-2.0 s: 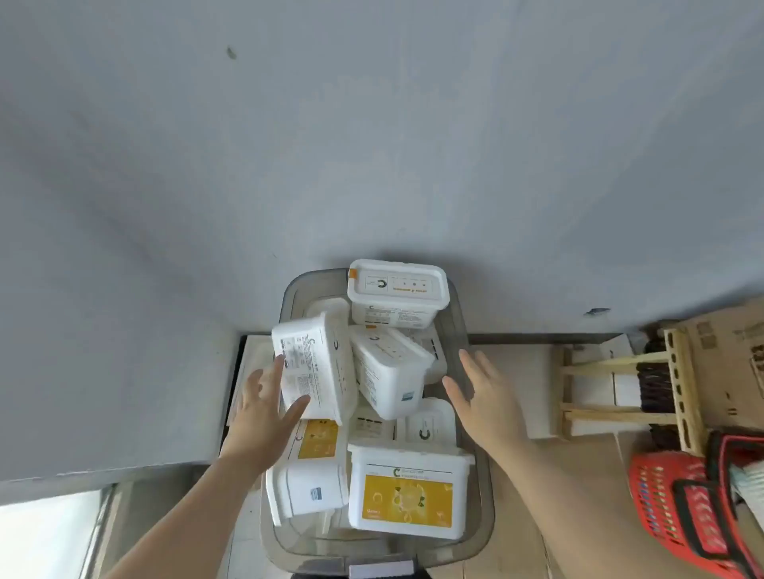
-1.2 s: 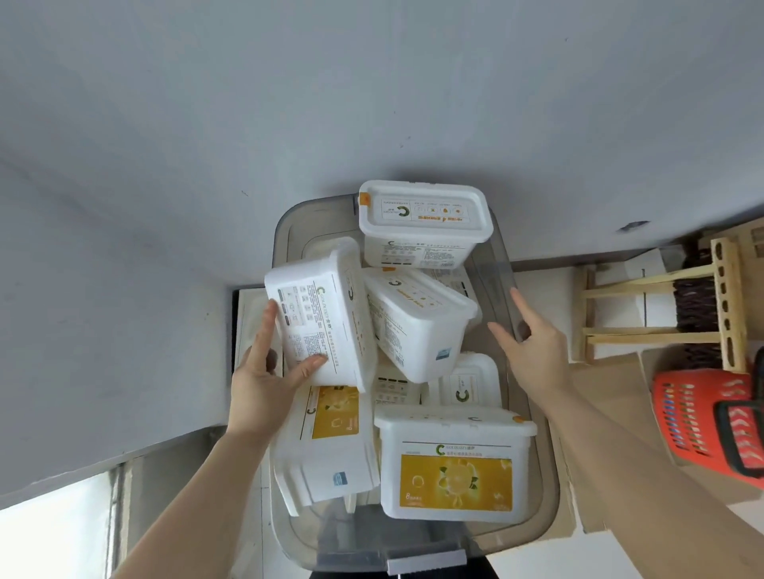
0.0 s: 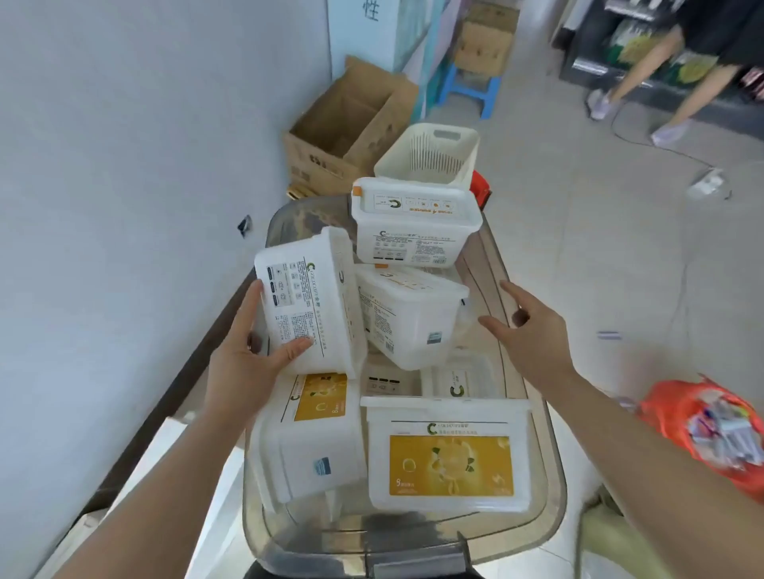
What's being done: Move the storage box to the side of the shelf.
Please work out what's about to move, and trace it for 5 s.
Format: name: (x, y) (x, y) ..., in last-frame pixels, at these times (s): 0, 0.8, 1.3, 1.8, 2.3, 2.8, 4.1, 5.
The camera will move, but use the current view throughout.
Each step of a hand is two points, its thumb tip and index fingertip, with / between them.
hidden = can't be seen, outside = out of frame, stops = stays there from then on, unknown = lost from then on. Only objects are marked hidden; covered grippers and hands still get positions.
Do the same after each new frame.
clear gray storage box: (398, 388) (631, 188) (669, 86) (644, 8) outside outside outside outside
white plastic box with yellow label: (449, 456) (449, 456) (449, 456) (449, 456) (449, 456) (449, 456) (449, 456) outside
left hand: (309, 339)/(259, 280) (590, 117)/(562, 77) (635, 32)/(607, 2) outside outside outside outside outside
right hand: (484, 314)/(502, 274) (722, 147)/(746, 125) (734, 45)/(751, 30) outside outside outside outside outside

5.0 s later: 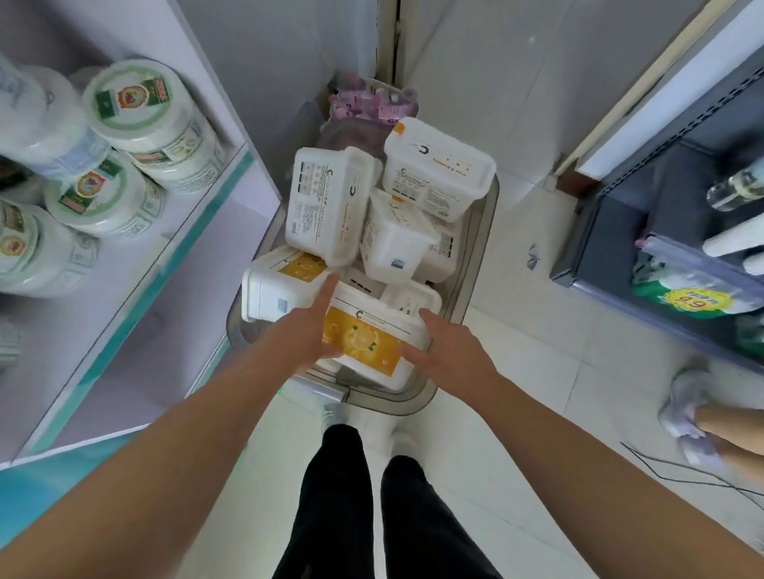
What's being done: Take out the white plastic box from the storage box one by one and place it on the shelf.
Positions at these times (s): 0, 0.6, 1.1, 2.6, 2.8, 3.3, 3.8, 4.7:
white plastic box with yellow label: (370, 338) (330, 339) hidden hidden hidden hidden hidden hidden
left hand: (341, 349)/(332, 271) (304, 372)/(240, 314) unknown
right hand: (399, 343)/(421, 309) (388, 327)/(395, 299) unknown

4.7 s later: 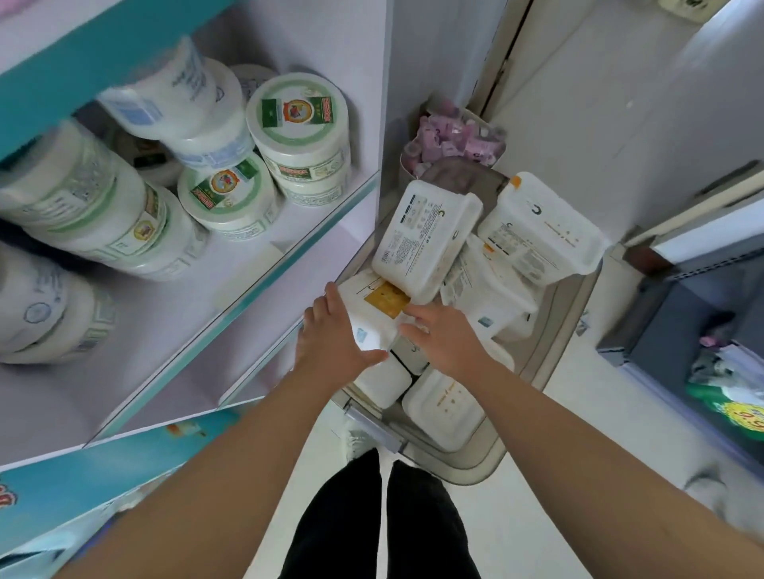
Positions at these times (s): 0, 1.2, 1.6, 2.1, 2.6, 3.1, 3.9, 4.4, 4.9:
white plastic box with yellow label: (374, 310) (285, 471) hidden hidden hidden hidden hidden hidden hidden
left hand: (388, 354)/(333, 284) outside unknown
right hand: (403, 325)/(406, 323) (275, 415)/(265, 325) unknown

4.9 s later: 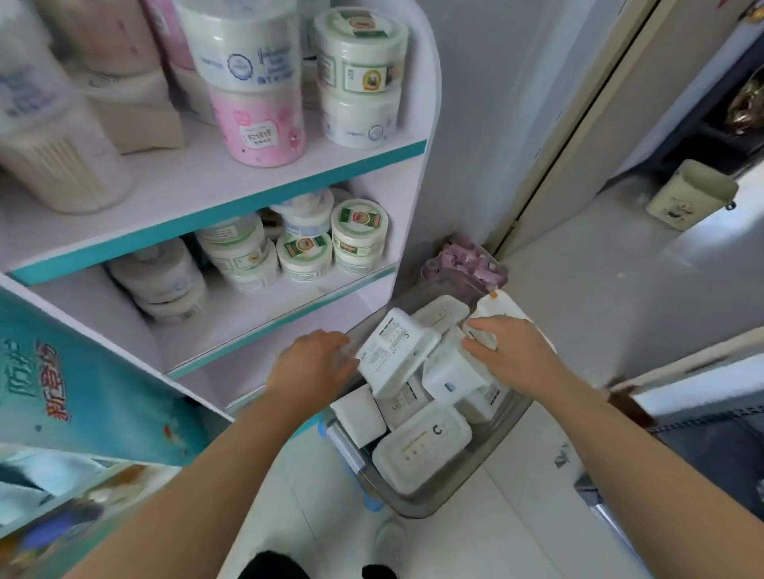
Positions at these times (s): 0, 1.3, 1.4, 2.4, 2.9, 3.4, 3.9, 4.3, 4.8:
white plastic box with yellow label: (395, 351) (396, 346) (386, 345) hidden hidden outside outside outside hidden
left hand: (354, 353)/(346, 346) (344, 349)/(339, 348) (323, 347)/(317, 345) unknown
right hand: (463, 341)/(465, 322) (417, 297)/(425, 298) (408, 296)/(417, 291) unknown

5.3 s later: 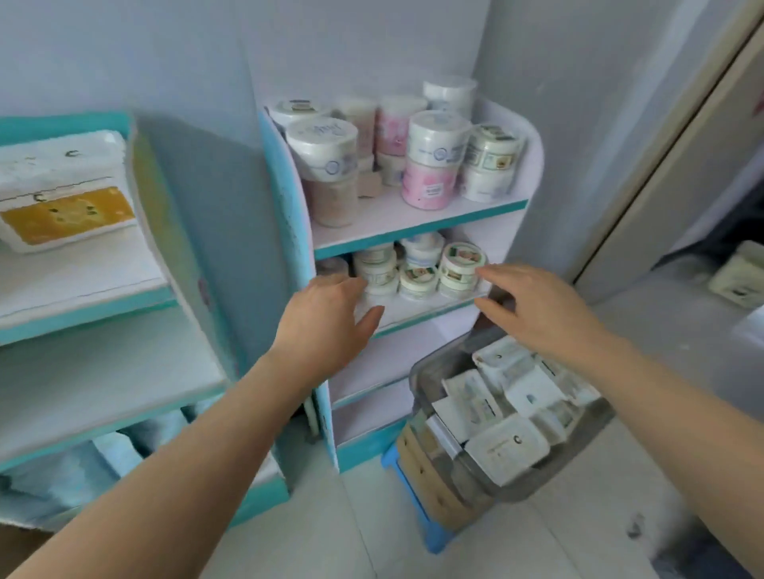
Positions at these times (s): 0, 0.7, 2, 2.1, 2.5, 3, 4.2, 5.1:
white plastic box with yellow label: (535, 388) (532, 378) (523, 362) (510, 345) (399, 295) outside (7, 233) (11, 245)
left hand: (378, 309)/(361, 294) (501, 344)/(492, 341) (512, 319)/(496, 310) (502, 306)/(483, 297) (375, 268)/(327, 263) outside outside (337, 318)/(326, 306)
right hand: (479, 305)/(479, 278) (550, 360)/(565, 363) (563, 351)/(550, 333) (555, 342)/(538, 318) (468, 304)/(413, 254) (53, 230)/(12, 153) (79, 236)/(35, 191) (431, 310)/(436, 274)

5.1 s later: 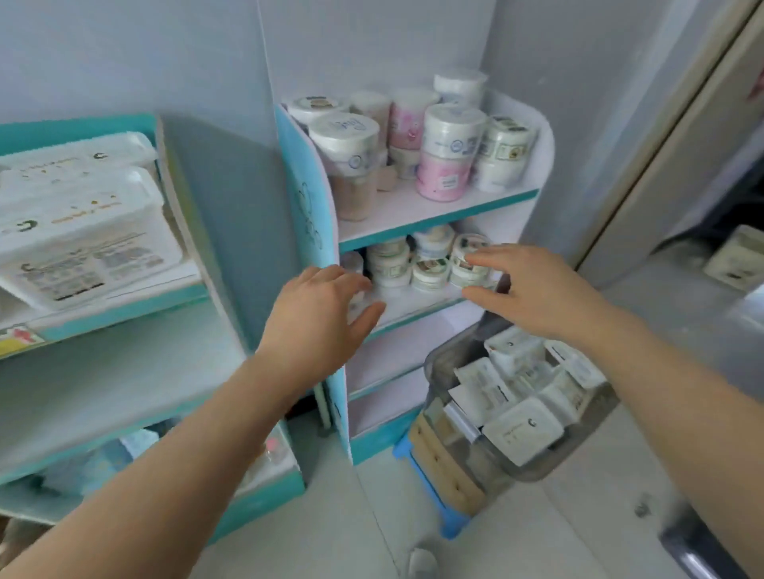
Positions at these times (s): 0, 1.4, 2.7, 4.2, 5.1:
white plastic box with yellow label: (577, 362) (588, 345) (237, 224) outside outside
left hand: (379, 304)/(364, 294) (568, 337)/(572, 321) (199, 261)/(140, 220) outside (303, 295)/(295, 275)
right hand: (465, 295)/(466, 261) (596, 361)/(619, 355) (306, 220)/(306, 148) outside (388, 276)/(404, 249)

